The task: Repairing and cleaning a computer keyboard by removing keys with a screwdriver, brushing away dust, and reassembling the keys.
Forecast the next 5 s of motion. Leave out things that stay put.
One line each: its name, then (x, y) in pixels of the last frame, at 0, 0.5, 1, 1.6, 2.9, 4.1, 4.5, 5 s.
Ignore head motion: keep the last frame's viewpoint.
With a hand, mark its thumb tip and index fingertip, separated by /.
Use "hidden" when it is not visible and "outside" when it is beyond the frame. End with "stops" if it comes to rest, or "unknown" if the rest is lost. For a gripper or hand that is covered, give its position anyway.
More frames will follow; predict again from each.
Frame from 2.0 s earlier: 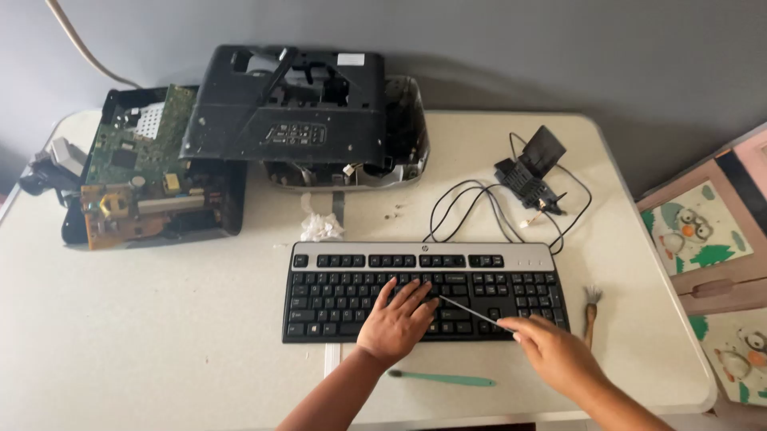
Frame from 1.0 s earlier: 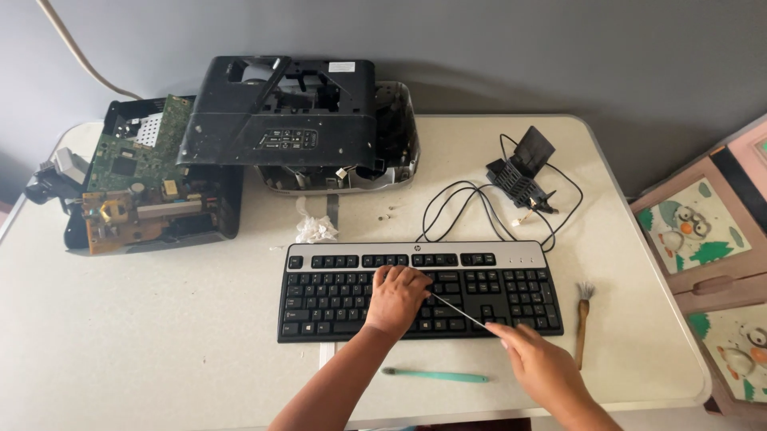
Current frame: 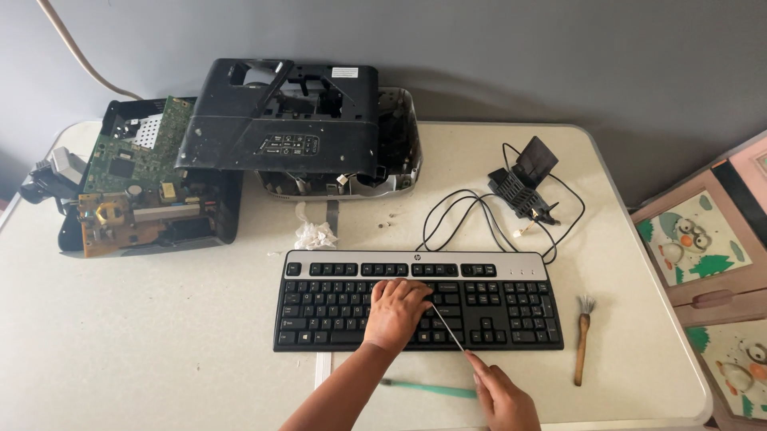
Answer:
red-handled screwdriver: (466, 353) (491, 363) (494, 358) (496, 325) (500, 334) (496, 338) (500, 335) (500, 332)
small black keycap: hidden hidden hidden hidden hidden hidden (248, 286) (216, 310)
left hand: (431, 302)/(429, 291) (299, 287)/(292, 270) (241, 313)/(232, 298) (435, 302)/(433, 289) (438, 304)/(437, 291) (436, 294)/(432, 280) (250, 294)/(243, 282) (217, 318)/(211, 308)
right hand: (479, 381)/(469, 352) (508, 392)/(496, 365) (509, 389)/(499, 356) (516, 339)/(495, 326) (522, 357)/(501, 332) (508, 362)/(499, 338) (510, 357)/(503, 336) (511, 356)/(502, 334)

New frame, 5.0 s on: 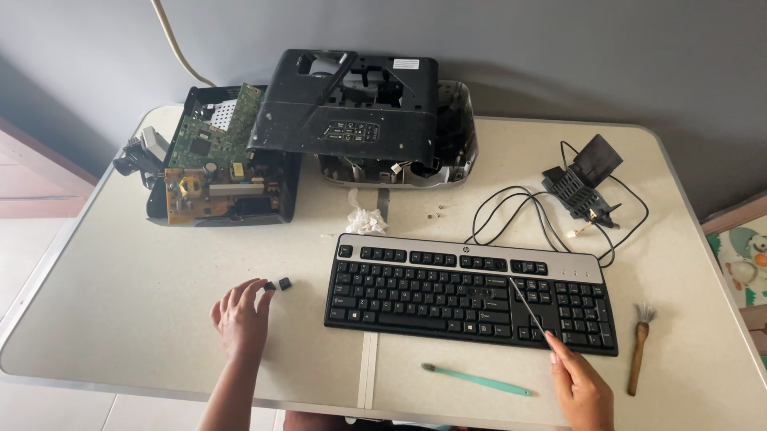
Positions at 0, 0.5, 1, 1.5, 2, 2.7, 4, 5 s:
small black keycap: (270, 286) (288, 283) stops
left hand: (270, 294)/(264, 284) (300, 286)/(293, 275) (305, 275)/(298, 265) (492, 299)/(491, 283) (492, 302)/(491, 286) (493, 302)/(492, 286) (494, 301)/(493, 286) (490, 296)/(491, 286)
right hand: (555, 359)/(548, 336) (555, 357)/(548, 335) (552, 360)/(545, 337) (569, 369)/(554, 338) (589, 336)/(551, 323) (583, 364)/(555, 335) (579, 363)/(547, 331) (524, 312)/(506, 317)

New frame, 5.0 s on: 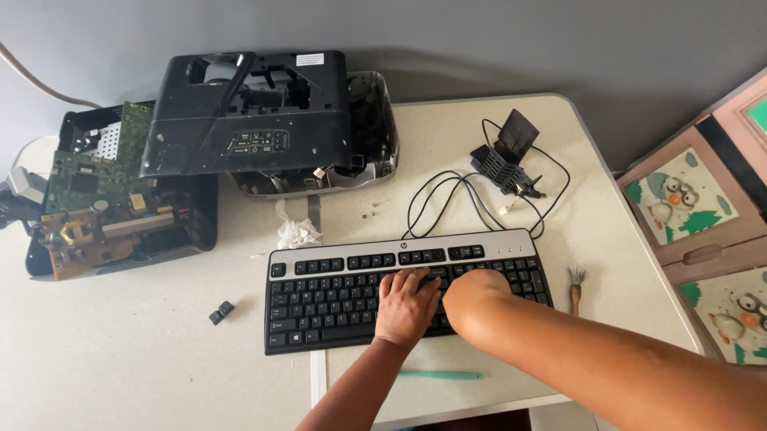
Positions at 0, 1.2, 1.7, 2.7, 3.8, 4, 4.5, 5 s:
red-handled screwdriver: hidden (484, 312) (488, 325) (479, 351) (484, 357) stops
wooden-handled brush: (575, 299) (575, 299) (575, 299) (575, 299) (522, 290) (445, 301) (484, 271) (524, 272)
left hand: (438, 291)/(438, 281) (447, 290)/(438, 278) (449, 292)/(443, 275) (201, 309)/(193, 297) (364, 368)/(348, 331) stops
right hand: (473, 301)/(458, 308) (516, 339)/(481, 302) (511, 357)/(488, 321) (502, 366)/(484, 344) (554, 316)/(546, 303) (474, 311)/(470, 304) (510, 282)/(506, 274) (547, 282)/(546, 268)

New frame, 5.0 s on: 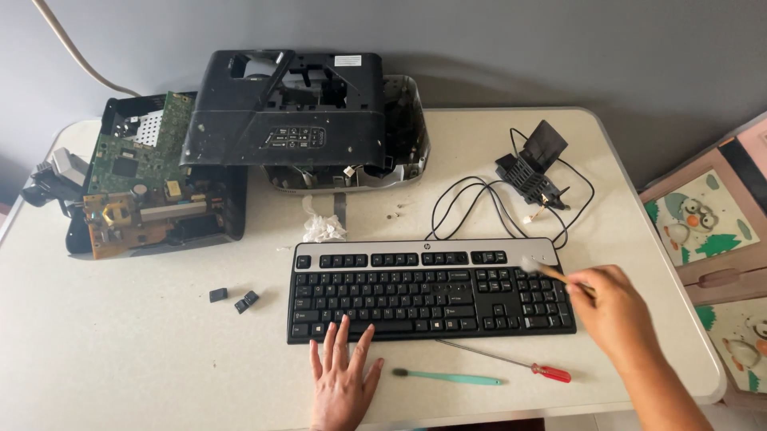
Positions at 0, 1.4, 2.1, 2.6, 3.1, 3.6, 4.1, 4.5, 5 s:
wooden-handled brush: (558, 277) (486, 286) (487, 283) (503, 279) (506, 288) (485, 289) (462, 292) (471, 283) (479, 265)
right hand: (572, 291)/(572, 277) (495, 281)/(490, 282) (499, 272)/(494, 276) (510, 271)/(513, 278) (521, 286)/(517, 290) (498, 292)/(492, 287) (461, 299)/(463, 297) (468, 281)/(476, 282) (484, 262)/(484, 266)

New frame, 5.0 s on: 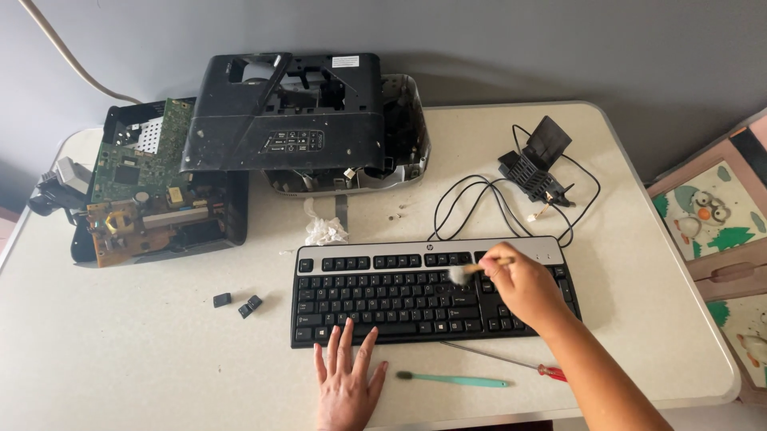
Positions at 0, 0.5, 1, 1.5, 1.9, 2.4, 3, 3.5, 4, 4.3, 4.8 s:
wooden-handled brush: (482, 266) (488, 276) (499, 275) (502, 276) (500, 290) (487, 287) (483, 289) (486, 296) (505, 286) (503, 283) (485, 290)
right hand: (486, 263)/(487, 267) (493, 262)/(492, 274) (516, 269)/(504, 272) (505, 285)/(501, 277) (504, 295)/(503, 292) (489, 288)/(493, 290) (489, 306)/(485, 292) (493, 305)/(489, 295) (517, 289)/(506, 287) (517, 286)/(507, 279) (493, 306)/(488, 294)

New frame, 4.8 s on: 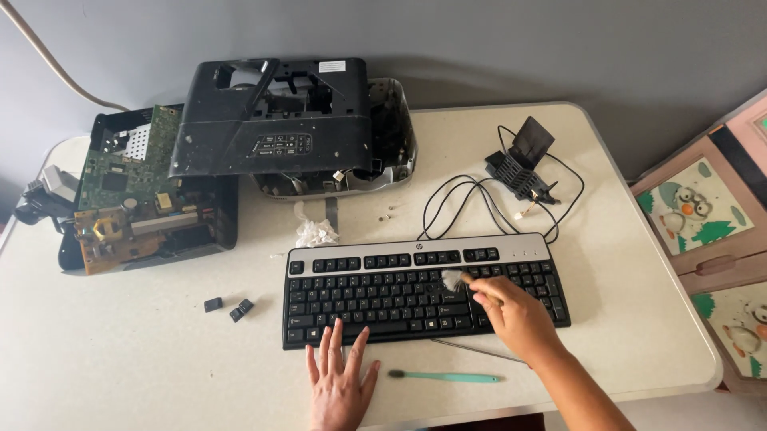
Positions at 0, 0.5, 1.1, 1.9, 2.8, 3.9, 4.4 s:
wooden-handled brush: (472, 285) (483, 285) (487, 283) (479, 287) (465, 292) (475, 291) (491, 287)
right hand: (480, 300)/(475, 288) (490, 293)/(482, 290) (495, 304)/(484, 295) (485, 310)/(477, 298) (477, 300)/(463, 296) (483, 295)/(473, 292) (502, 291)/(491, 287)

